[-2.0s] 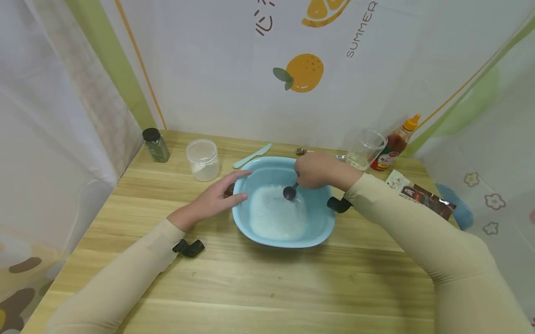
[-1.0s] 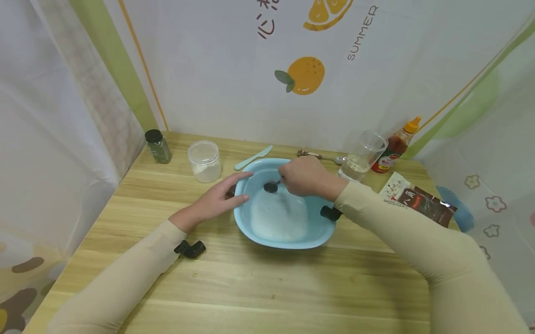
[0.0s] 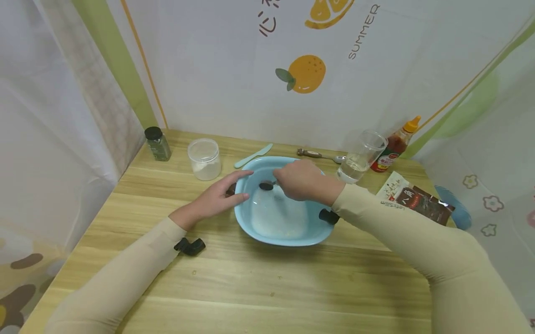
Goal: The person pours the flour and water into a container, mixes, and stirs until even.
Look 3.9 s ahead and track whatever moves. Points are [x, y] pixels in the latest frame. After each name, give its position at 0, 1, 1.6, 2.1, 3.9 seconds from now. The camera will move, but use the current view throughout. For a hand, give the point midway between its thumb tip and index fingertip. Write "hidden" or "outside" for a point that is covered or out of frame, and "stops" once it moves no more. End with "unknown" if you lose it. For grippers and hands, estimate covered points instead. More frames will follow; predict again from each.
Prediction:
black measuring spoon: [270, 185] [278, 185] [272, 185] [281, 213] hidden
right hand: [281, 185] [286, 184] [282, 185] [290, 204] unknown

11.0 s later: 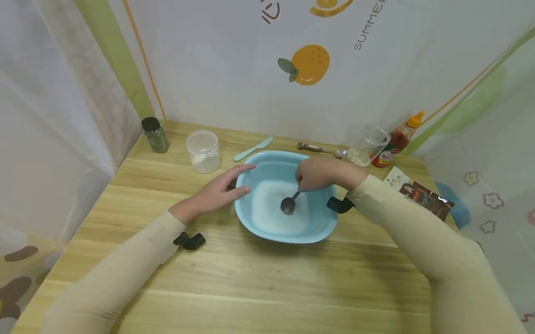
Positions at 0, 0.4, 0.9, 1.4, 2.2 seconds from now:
black measuring spoon: [292, 200] [283, 179] [294, 182] [273, 179] [270, 180]
right hand: [302, 187] [298, 174] [301, 184] [284, 179] [283, 181]

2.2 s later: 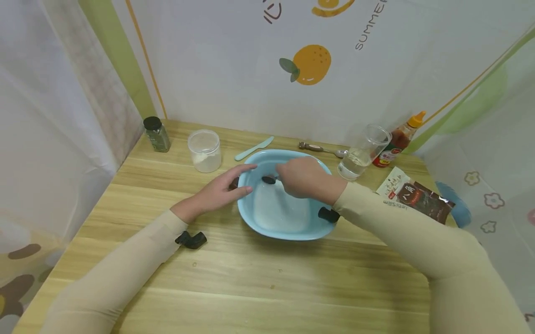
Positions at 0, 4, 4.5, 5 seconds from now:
black measuring spoon: [272, 179] hidden [282, 183] [272, 187]

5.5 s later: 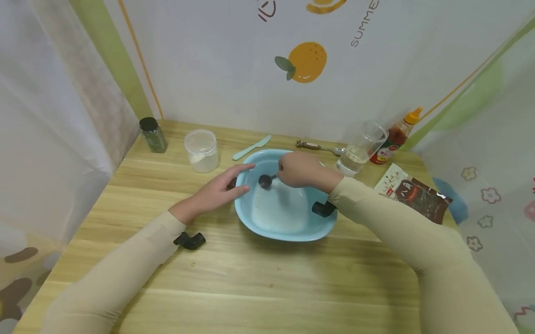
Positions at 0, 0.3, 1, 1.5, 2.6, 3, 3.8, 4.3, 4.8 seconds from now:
black measuring spoon: [269, 179] [283, 181] [285, 179] hidden [285, 190] [288, 189] [292, 185] [305, 193] [305, 208]

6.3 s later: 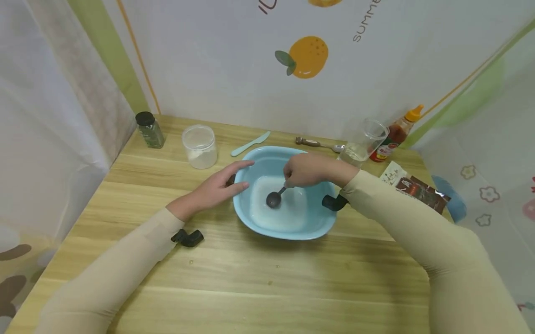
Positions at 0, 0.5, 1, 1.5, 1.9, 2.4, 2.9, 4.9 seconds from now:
black measuring spoon: [278, 194] [272, 188] [292, 187] [287, 190] [291, 182] [295, 177] [282, 175] hidden

